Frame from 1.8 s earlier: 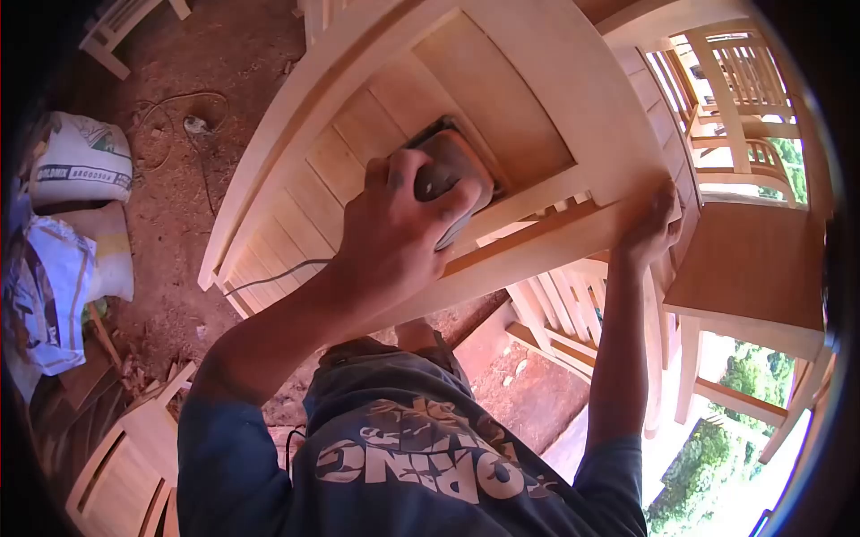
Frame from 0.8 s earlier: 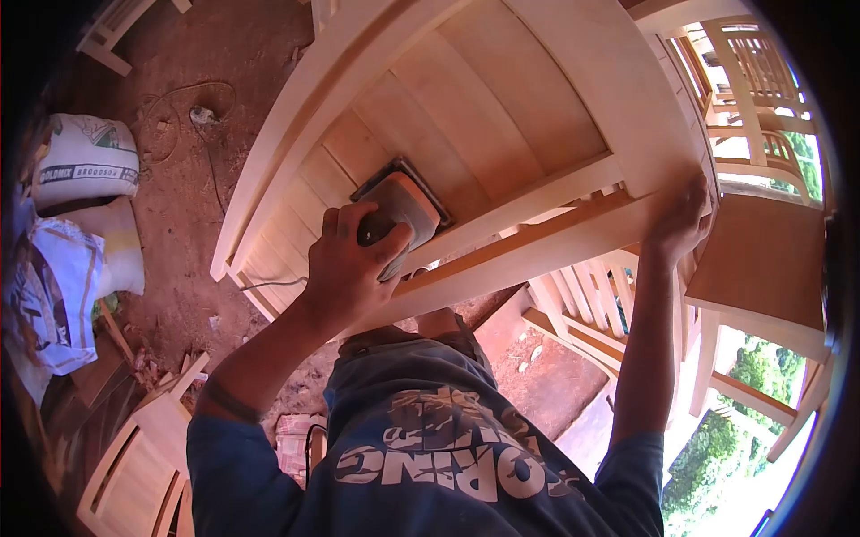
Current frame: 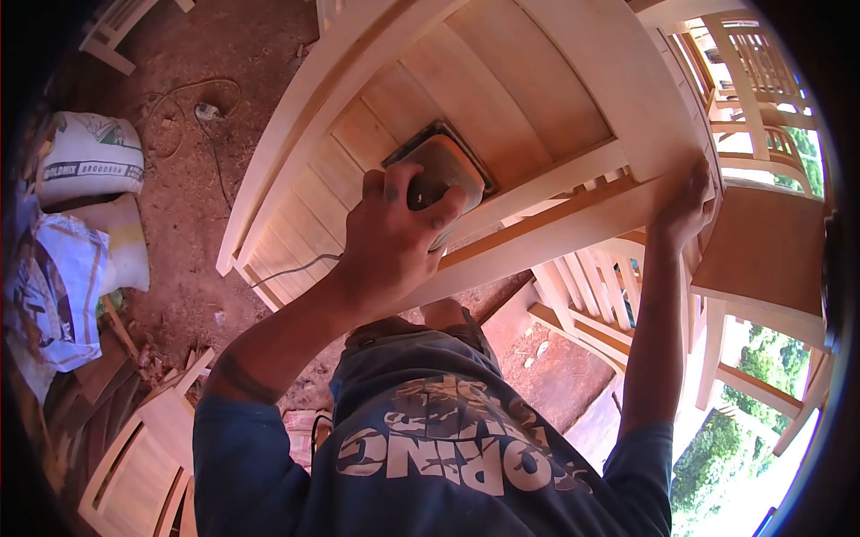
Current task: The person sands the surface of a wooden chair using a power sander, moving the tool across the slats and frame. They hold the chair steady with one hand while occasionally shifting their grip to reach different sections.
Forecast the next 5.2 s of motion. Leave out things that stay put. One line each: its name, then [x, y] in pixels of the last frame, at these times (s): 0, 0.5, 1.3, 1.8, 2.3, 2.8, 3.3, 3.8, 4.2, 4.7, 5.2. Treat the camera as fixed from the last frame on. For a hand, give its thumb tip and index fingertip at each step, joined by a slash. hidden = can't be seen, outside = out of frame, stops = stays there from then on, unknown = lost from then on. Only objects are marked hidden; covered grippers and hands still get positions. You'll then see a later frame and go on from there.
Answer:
orange and grey power sander: [445, 173] [442, 175] [420, 190] [389, 208] [365, 146] [381, 124] [388, 114] [378, 120] [358, 140] [383, 122] [369, 133]
left hand: [428, 238]/[460, 201] [438, 233]/[473, 206] [410, 249]/[439, 213] [383, 251]/[395, 221] [353, 182]/[355, 143] [365, 160]/[375, 117] [371, 150]/[382, 103] [358, 150]/[370, 105] [344, 171]/[353, 128] [365, 147]/[374, 101] [352, 163]/[361, 118]

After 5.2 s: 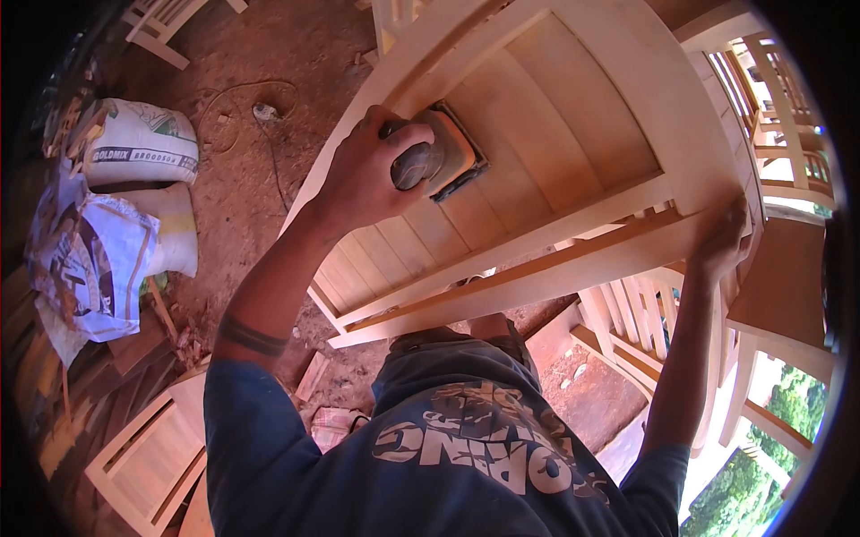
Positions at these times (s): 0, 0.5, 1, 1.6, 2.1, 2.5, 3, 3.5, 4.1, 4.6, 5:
orange and grey power sander: [435, 154] [433, 157] [444, 156] [441, 166] [444, 188] [449, 164] [435, 172] [433, 181] [456, 168] [451, 165] [465, 168]
left hand: [418, 181]/[428, 140] [417, 183]/[427, 144] [429, 175]/[442, 136] [420, 190]/[435, 150] [431, 210]/[434, 168] [434, 194]/[439, 149] [420, 199]/[425, 158] [416, 210]/[430, 173] [437, 201]/[450, 161] [428, 201]/[441, 161] [445, 196]/[458, 153]

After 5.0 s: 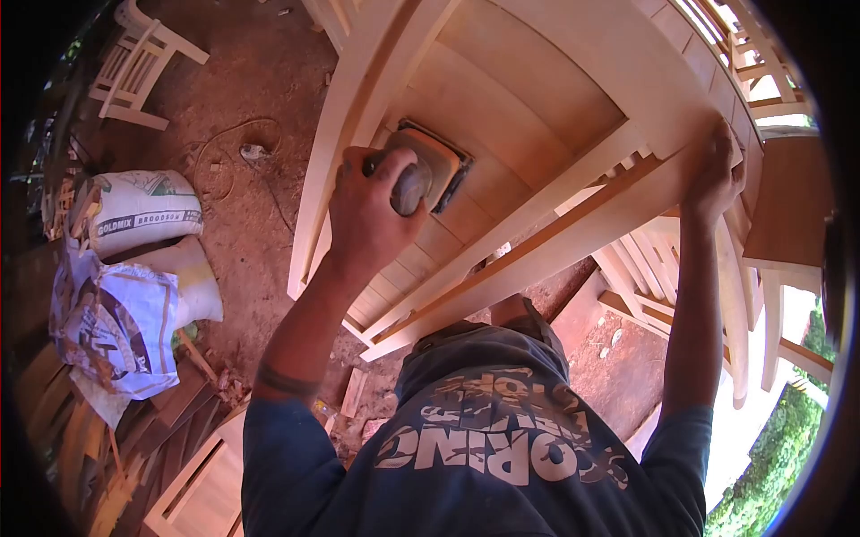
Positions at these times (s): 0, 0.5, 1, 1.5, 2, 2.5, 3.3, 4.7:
orange and grey power sander: [425, 169] [427, 162] [419, 170] [426, 175] [425, 171] [419, 163] [429, 204] [430, 208]
left hand: [415, 200]/[412, 157] [418, 192]/[413, 150] [412, 200]/[407, 157] [414, 202]/[407, 160] [417, 201]/[407, 158] [410, 191]/[396, 148] [419, 236]/[417, 200] [421, 245]/[432, 206]

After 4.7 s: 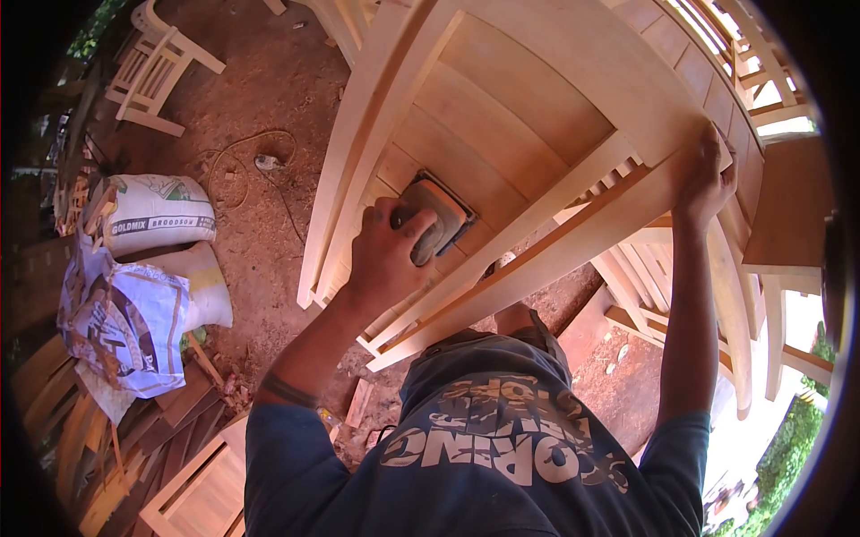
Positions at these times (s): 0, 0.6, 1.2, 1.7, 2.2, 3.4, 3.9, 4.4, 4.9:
orange and grey power sander: [433, 217] [451, 228] [466, 207] [455, 207] [459, 199] [479, 194] [477, 205] [464, 202] [454, 207]
left hand: [425, 252]/[434, 216] [443, 269]/[456, 230] [459, 250]/[468, 208] [447, 242]/[452, 203] [451, 235]/[455, 196] [468, 234]/[478, 195] [465, 248]/[477, 207] [454, 239]/[460, 198] [448, 239]/[449, 198]

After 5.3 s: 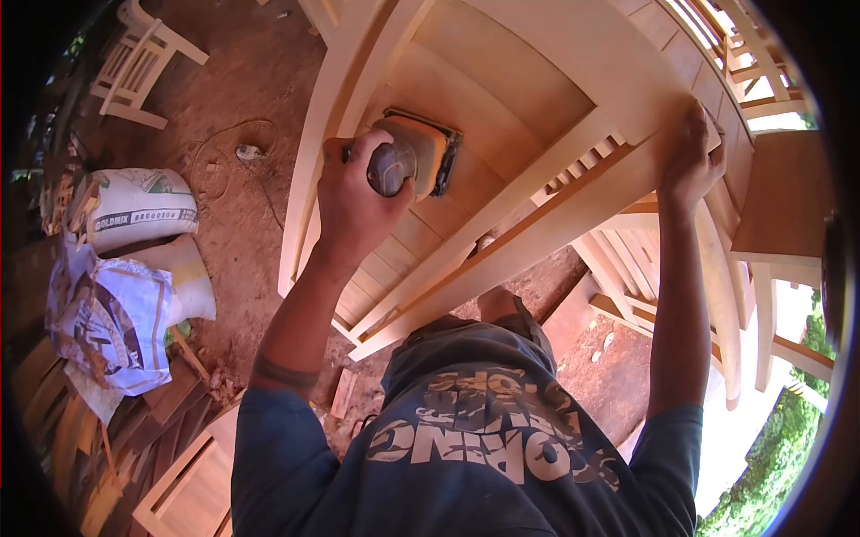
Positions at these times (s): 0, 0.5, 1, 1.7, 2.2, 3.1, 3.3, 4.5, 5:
orange and grey power sander: [413, 156] [409, 196] [413, 219] [402, 225] [403, 219] [404, 218] [399, 228] [387, 237] [357, 204]
left hand: [406, 182]/[389, 136] [398, 226]/[394, 187] [405, 259]/[412, 224] [404, 269]/[408, 236] [409, 263]/[414, 229] [407, 262]/[410, 229] [400, 267]/[404, 234] [390, 274]/[393, 243] [356, 233]/[346, 203]

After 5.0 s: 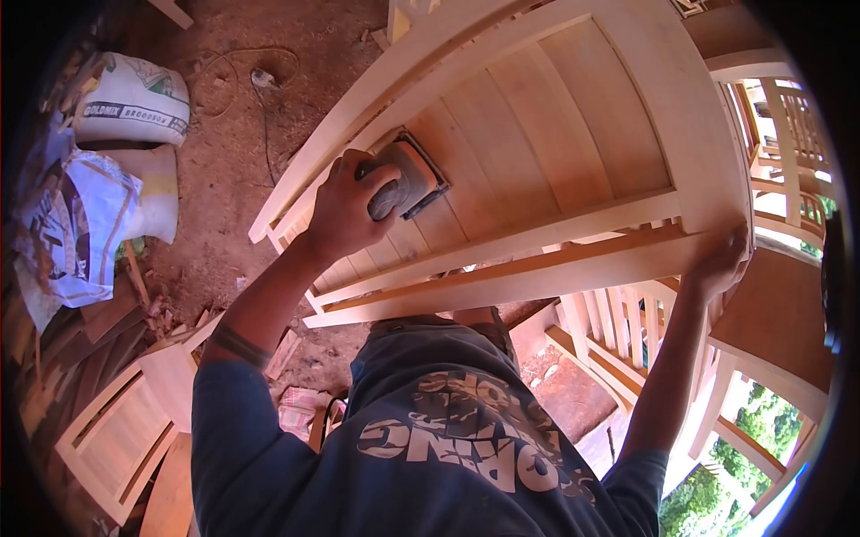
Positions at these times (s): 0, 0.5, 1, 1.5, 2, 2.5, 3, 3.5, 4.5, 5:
orange and grey power sander: [403, 177] [423, 156] [422, 155] [427, 155] [396, 172] [401, 173] [405, 171] [431, 154] [420, 198] [418, 190]
left hand: [389, 207]/[395, 172] [404, 185]/[417, 150] [403, 184]/[415, 149] [405, 181]/[417, 143] [376, 197]/[386, 161] [382, 200]/[391, 165] [387, 199]/[398, 163] [413, 182]/[429, 142] [401, 226]/[413, 190] [401, 217]/[412, 183]

